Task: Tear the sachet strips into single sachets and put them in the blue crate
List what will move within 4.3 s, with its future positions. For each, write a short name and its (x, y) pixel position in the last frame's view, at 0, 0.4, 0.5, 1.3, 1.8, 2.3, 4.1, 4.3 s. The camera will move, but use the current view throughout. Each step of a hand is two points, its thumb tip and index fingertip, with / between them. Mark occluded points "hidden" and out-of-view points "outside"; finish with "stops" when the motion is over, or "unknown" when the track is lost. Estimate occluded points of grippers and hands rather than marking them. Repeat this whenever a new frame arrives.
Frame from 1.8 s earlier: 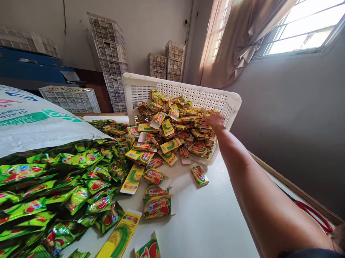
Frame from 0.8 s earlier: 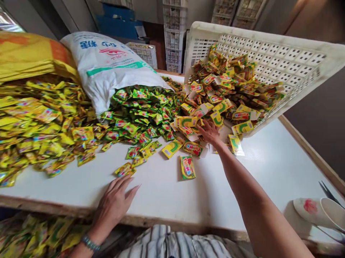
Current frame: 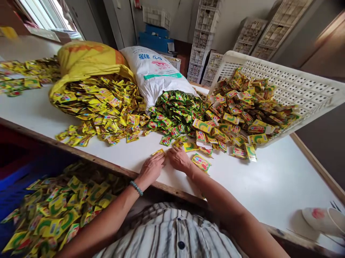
small yellow-green carton: (201, 163) (201, 163) (201, 163) (201, 163) (201, 163) (183, 166) (177, 171) (176, 169)
yellow sachet: hidden (174, 165) (176, 166) (194, 159) (192, 157) (210, 153) (204, 155) (201, 158)
left hand: (162, 164)/(168, 160) (172, 161)/(171, 160) (176, 162)/(173, 162) (170, 141)/(165, 139) (190, 158)/(187, 153) (195, 182)/(207, 178) (191, 174)/(186, 167) (193, 169)/(187, 165)
right hand: (170, 158)/(168, 157) (174, 159)/(176, 163) (176, 159)/(178, 163) (192, 155)/(194, 158) (194, 152)/(195, 152) (210, 152)/(210, 152) (205, 154)/(204, 153) (203, 157)/(201, 155)

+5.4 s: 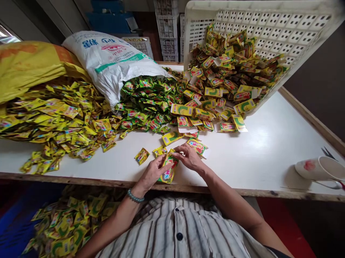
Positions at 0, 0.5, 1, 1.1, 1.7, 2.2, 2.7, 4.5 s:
small yellow-green carton: (169, 169) (165, 174) (162, 174) (163, 173) (165, 171) (166, 172) (165, 173) hidden
small yellow-green carton: (197, 147) (197, 147) (197, 147) (197, 147) (197, 147) (197, 147) (197, 147) (151, 167)
left hand: (174, 164)/(173, 156) (168, 166)/(168, 158) (166, 166)/(165, 159) (167, 166)/(166, 160) (167, 165)/(161, 157) (167, 166)/(166, 156) (166, 165)/(166, 157) (107, 178)/(104, 171)
right hand: (171, 153)/(173, 153) (162, 162)/(166, 162) (167, 161)/(169, 163) (168, 158)/(169, 156) (164, 158)/(166, 159) (171, 160)/(167, 160) (169, 162)/(167, 164) (162, 174)/(161, 160)

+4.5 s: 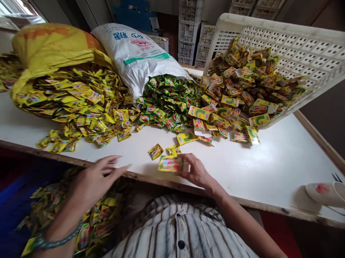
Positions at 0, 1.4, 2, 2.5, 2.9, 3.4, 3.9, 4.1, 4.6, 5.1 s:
small yellow-green carton: (170, 164) (155, 160) (154, 155) (158, 159) (159, 161) (158, 160) (159, 161) (160, 160) (156, 163) (167, 160)
yellow sachet: (172, 150) (165, 150) hidden hidden hidden hidden hidden hidden hidden hidden
green sachet: hidden hidden (182, 145) (181, 163) (182, 162) (183, 159) (187, 162) (181, 150) (170, 150) (173, 146)
left hand: (126, 168)/(122, 160) (158, 153)/(157, 152) (156, 151)/(155, 149) (158, 154)/(157, 150) (160, 157)/(159, 152) (159, 156)/(159, 152) (161, 157)/(161, 152) (161, 157)/(161, 153) (158, 157)/(160, 150) (173, 157)/(172, 153)
right hand: (176, 173)/(176, 159) (164, 151)/(163, 147) (176, 131)/(175, 133) (182, 161)/(181, 157) (186, 162)/(183, 155) (183, 158)/(184, 153) (184, 160)/(190, 159) (177, 150)/(183, 151) (168, 147)/(173, 149) (170, 144)/(172, 147)

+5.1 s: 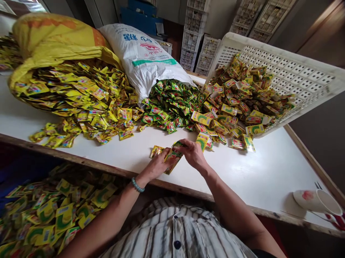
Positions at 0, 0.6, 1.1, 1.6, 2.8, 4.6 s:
small yellow-green carton: (171, 161) (171, 170) (169, 170) (167, 169) (171, 170) (62, 223)
small yellow-green carton: (202, 141) (202, 141) (202, 141) (202, 141) (202, 141) (140, 161)
green sachet: (177, 148) (176, 156) hidden hidden hidden hidden
left hand: (177, 159)/(175, 155) (180, 167)/(176, 163) (176, 163)/(174, 160) (169, 163)/(163, 152) (172, 164)/(168, 154) (147, 152)/(145, 149)
right hand: (175, 146)/(176, 149) (173, 157)/(174, 155) (174, 160)/(172, 153) (172, 160)/(172, 158) (171, 156)/(170, 157) (157, 140)/(153, 141)

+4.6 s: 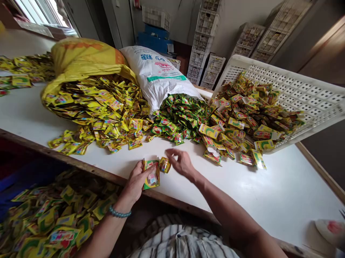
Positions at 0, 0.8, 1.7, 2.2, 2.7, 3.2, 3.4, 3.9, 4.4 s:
small yellow-green carton: (151, 174) (155, 171) (153, 171) (161, 176) (160, 175) (158, 178) (172, 178) (173, 183) (174, 184)
yellow sachet: (165, 165) (165, 165) (167, 167) (176, 160) hidden hidden hidden hidden hidden
left hand: (156, 164)/(153, 160) (159, 166)/(155, 161) (157, 165)/(154, 159) (167, 170)/(166, 163) (165, 169)/(166, 163) (162, 167)/(157, 158) (173, 170)/(168, 163) (176, 175)/(174, 171) (177, 175)/(170, 169)
right hand: (166, 152)/(162, 153) (178, 143)/(174, 142) (166, 167)/(171, 166) (172, 158)/(183, 159) (164, 162)/(165, 163) (160, 165)/(162, 168) (170, 166)/(170, 168) (178, 171)/(177, 174) (175, 172)/(176, 175)

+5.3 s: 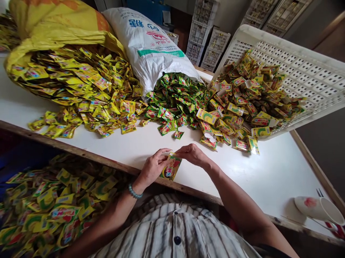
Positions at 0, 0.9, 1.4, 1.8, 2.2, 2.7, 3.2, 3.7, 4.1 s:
green sachet: hidden hidden hidden hidden hidden (173, 127) (196, 154) (199, 146) (202, 145)
small yellow-green carton: (209, 143) (209, 143) (209, 143) (209, 143) (208, 140) (201, 146) (201, 144) hidden hidden
bunch of yellow sachets: hidden hidden hidden hidden hidden hidden (139, 120) (125, 119) (155, 140)
right hand: (174, 155)/(174, 156) (179, 159)/(177, 158) (177, 163)/(173, 160) (174, 160)/(171, 158) (208, 139)/(206, 140) (200, 149)/(202, 142) (198, 150)/(195, 152) (201, 144)/(198, 146) (203, 146)/(201, 145)

